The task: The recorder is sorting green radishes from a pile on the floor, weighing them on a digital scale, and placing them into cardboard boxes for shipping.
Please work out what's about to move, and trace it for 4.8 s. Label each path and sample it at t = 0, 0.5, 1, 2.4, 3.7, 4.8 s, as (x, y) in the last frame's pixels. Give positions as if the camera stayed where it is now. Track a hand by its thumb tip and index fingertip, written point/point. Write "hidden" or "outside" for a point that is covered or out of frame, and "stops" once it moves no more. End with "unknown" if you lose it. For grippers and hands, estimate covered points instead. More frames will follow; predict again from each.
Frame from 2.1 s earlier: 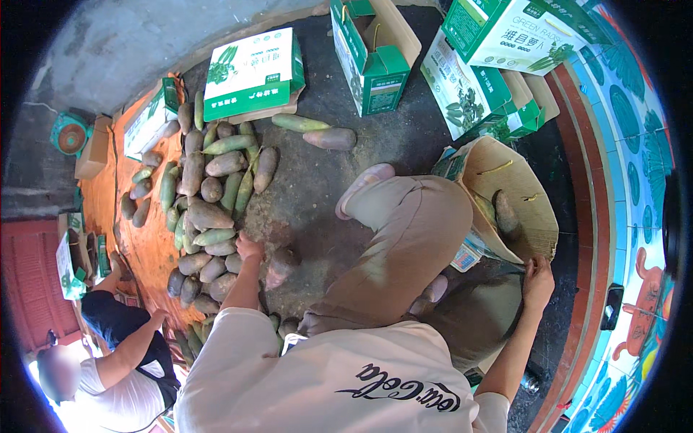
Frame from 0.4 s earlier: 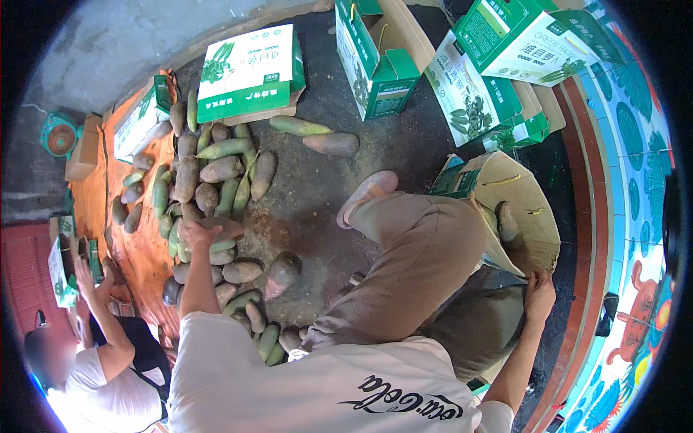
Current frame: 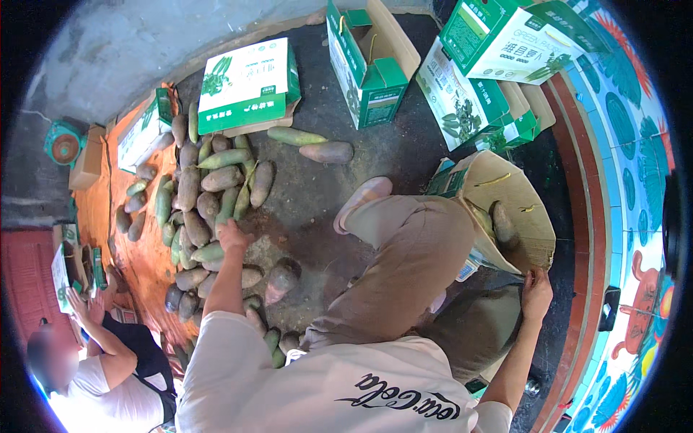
muddy brown-green radish: (243, 234) (283, 226) (274, 180) (486, 207) stops
left hand: (253, 237)/(233, 223) (289, 242)/(268, 223) (291, 198)/(269, 184) (277, 242)/(271, 228) (260, 288)/(246, 283) (258, 280)/(258, 272)
right hand: (534, 274)/(536, 273) (533, 274)/(536, 272) (526, 270)/(531, 270) (520, 266)/(526, 265) (531, 271)/(535, 269) (536, 280)/(539, 279)

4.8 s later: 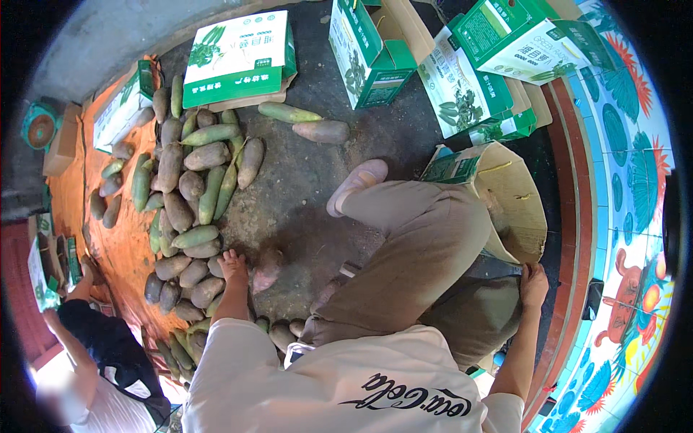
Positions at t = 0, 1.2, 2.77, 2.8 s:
muddy brown radish: (224, 264) (253, 151) (516, 204) (516, 204)
left hand: (243, 266)/(243, 258) (272, 159)/(249, 145) (281, 215)/(277, 209) (284, 217)/(280, 212)
right hand: (529, 267)/(532, 267) (520, 255)/(524, 254) (522, 248)/(525, 246) (524, 251)/(528, 247)

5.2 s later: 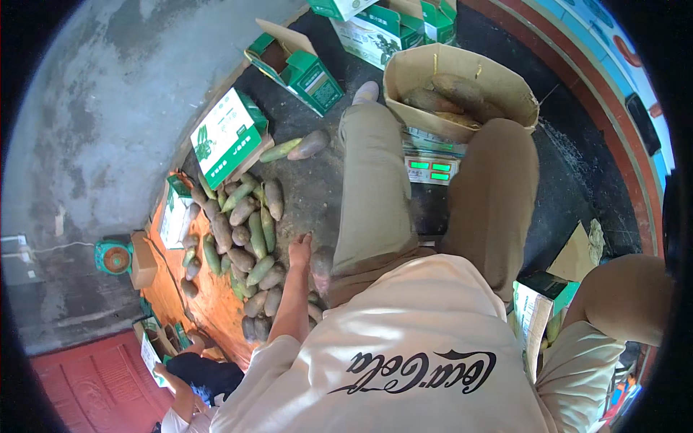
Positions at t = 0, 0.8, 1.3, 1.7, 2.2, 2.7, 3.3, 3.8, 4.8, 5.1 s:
open cardboard box with flaps folded in: (459, 95) (459, 95) (459, 95) (459, 95) (459, 95) (448, 94) (449, 103) (564, 155) (600, 240) (600, 240)
muddy brown radish: (459, 91) (459, 91) (439, 91) (434, 93) (454, 100) (475, 108) hidden hidden hidden hidden
left hand: (304, 240)/(302, 240) (252, 184)/(246, 175) (315, 132)/(291, 111) (339, 136)/(311, 114) (346, 134)/(326, 107) (446, 131)/(448, 110) (430, 139)/(432, 133) (539, 195)/(540, 192) (351, 118)/(349, 107) (318, 115)/(313, 105)

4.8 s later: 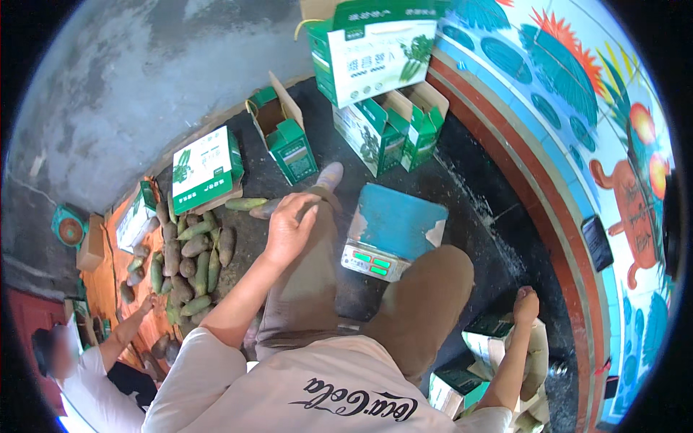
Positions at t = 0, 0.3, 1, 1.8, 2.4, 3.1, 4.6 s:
green and white radish box with raised flaps: (376, 54) (376, 54) (375, 50) (369, 73) (419, 198) (417, 210) (417, 200)
left hand: (318, 210)/(320, 201) (292, 197)/(291, 187) (337, 56)/(321, 40) (287, 26)/(294, 27) (367, 168)/(371, 164) (349, 201)/(358, 197) (351, 218)/(360, 210)
right hand: (524, 293)/(524, 293) (502, 225)/(502, 222) (429, 233)/(430, 226) (465, 220)/(468, 207) (527, 211)/(505, 208) (501, 223)/(491, 223) (486, 241)/(480, 233)

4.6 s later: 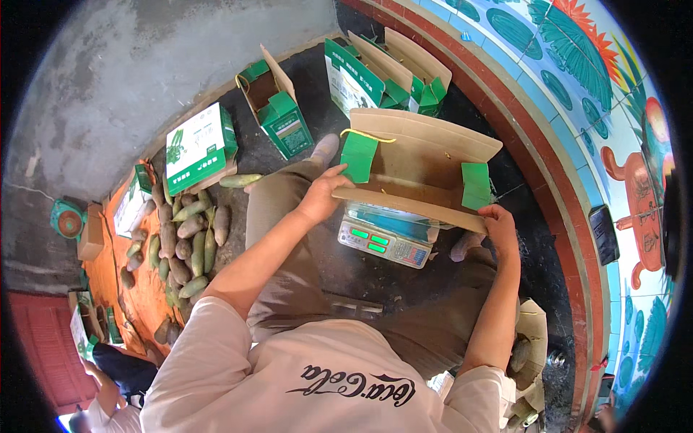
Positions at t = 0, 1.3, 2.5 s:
green and white radish box with raised flaps: (417, 175) (411, 169) (415, 193)
left hand: (346, 194)/(354, 186) (268, 282)/(267, 282) (279, 196)/(283, 181)
right hand: (489, 222)/(483, 213) (470, 191)/(472, 189) (441, 219)/(442, 204)

